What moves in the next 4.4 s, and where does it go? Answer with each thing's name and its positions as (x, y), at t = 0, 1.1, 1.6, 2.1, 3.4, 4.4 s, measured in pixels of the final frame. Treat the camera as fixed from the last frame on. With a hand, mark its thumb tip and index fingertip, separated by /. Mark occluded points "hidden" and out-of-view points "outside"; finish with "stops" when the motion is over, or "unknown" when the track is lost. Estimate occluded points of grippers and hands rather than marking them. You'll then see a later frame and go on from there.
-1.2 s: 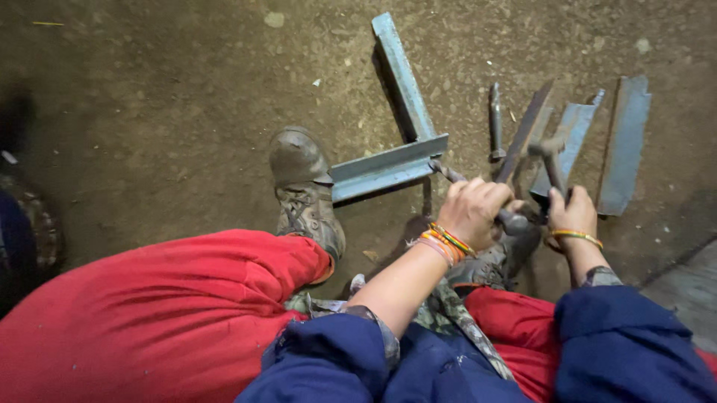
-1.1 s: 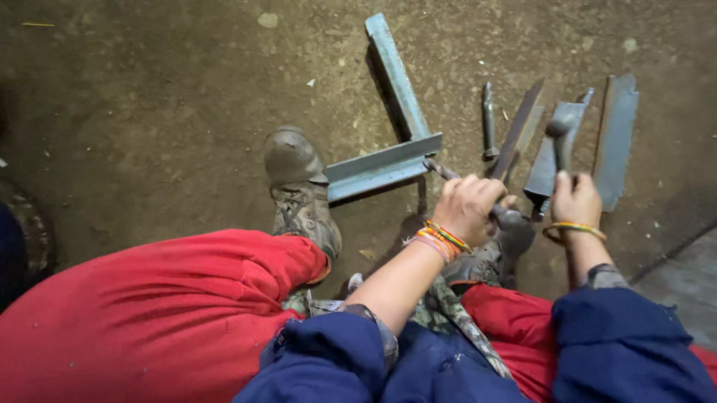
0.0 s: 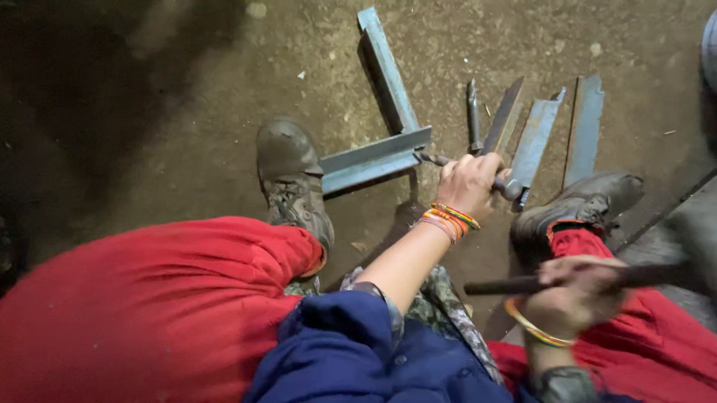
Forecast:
metal hammer: (633, 275) (612, 290) (614, 298) (527, 246) (565, 221) (565, 221)
steel chisel with round head: (468, 172) (467, 180) (468, 181) (464, 175) (463, 145) (505, 213)
left hand: (504, 178)/(497, 172) (500, 182)/(494, 173) (495, 190)/(494, 175) (491, 183)/(493, 166) (491, 133)/(480, 132) (453, 318)/(441, 276)
right hand: (614, 270)/(590, 263) (579, 283)/(555, 284) (558, 279)/(540, 281) (519, 263)/(524, 263) (501, 218)/(478, 219) (509, 193)/(509, 199)

